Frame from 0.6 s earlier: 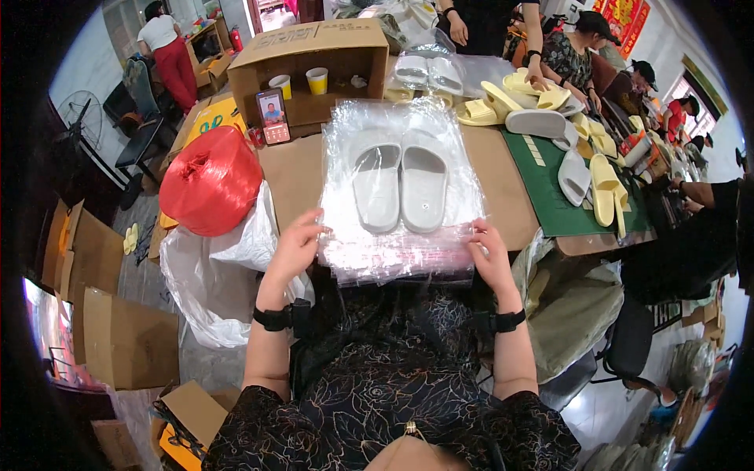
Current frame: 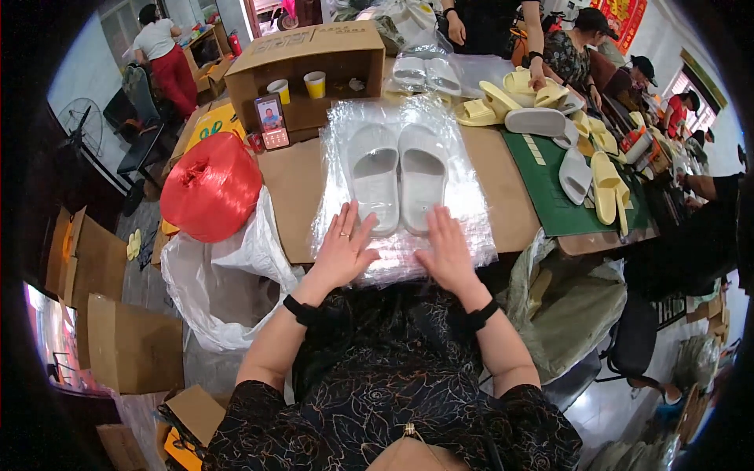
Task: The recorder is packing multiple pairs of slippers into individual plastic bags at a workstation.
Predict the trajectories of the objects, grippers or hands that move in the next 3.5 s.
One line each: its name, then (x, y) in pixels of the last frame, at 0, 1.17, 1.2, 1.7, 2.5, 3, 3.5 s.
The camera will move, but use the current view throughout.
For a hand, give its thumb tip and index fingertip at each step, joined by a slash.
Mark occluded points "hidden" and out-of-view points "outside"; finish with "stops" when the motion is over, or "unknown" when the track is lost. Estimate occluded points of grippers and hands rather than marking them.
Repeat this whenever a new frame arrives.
pair of light grey slippers in a clear plastic bag: (398, 180) (396, 180) (397, 181) (394, 184) (384, 172) stops
left hand: (375, 253)/(371, 214) (360, 207)/(335, 189) (360, 206)/(335, 188) (358, 206)/(342, 202) (350, 214)/(345, 203) (358, 204)/(357, 193) (369, 207)/(382, 196)
right hand: (416, 252)/(426, 215) (431, 205)/(446, 197) (431, 203)/(441, 199) (434, 203)/(440, 194) (430, 210)/(459, 177) (432, 208)/(433, 186) (419, 208)/(444, 182)

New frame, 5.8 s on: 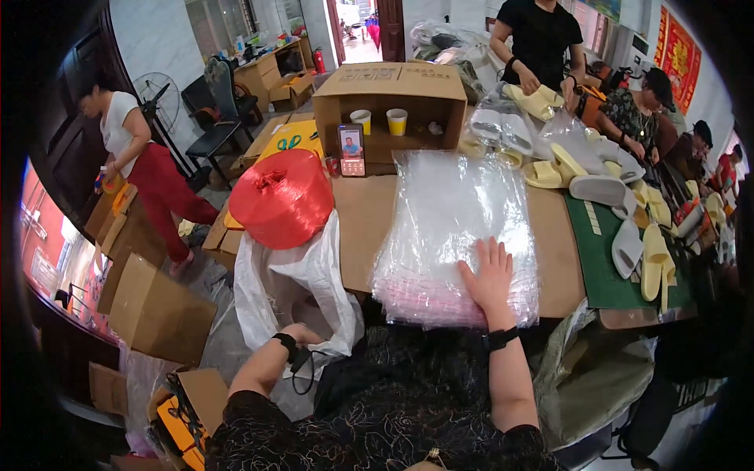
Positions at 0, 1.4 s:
left hand: (323, 347)/(318, 346) (430, 274)/(433, 248)

